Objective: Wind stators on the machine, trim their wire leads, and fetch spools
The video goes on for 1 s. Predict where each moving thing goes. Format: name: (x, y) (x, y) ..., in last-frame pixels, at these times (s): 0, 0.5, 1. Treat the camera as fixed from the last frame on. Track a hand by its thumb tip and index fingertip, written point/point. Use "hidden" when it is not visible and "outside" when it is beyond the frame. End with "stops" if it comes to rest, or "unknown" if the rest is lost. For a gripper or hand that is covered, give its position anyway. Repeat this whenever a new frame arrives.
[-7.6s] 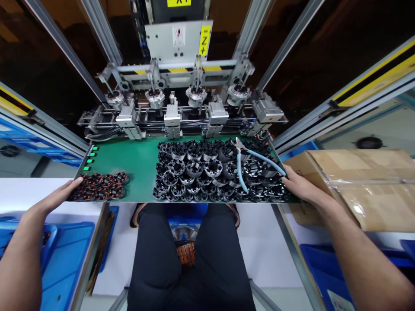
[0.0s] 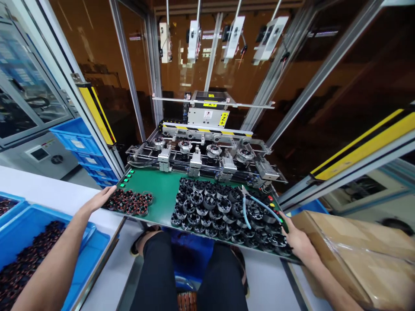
left hand: (117, 186)/(117, 189) (109, 183)/(109, 191) (113, 188)/(111, 192)
right hand: (277, 222)/(277, 217) (279, 229)/(277, 218) (281, 237)/(281, 219)

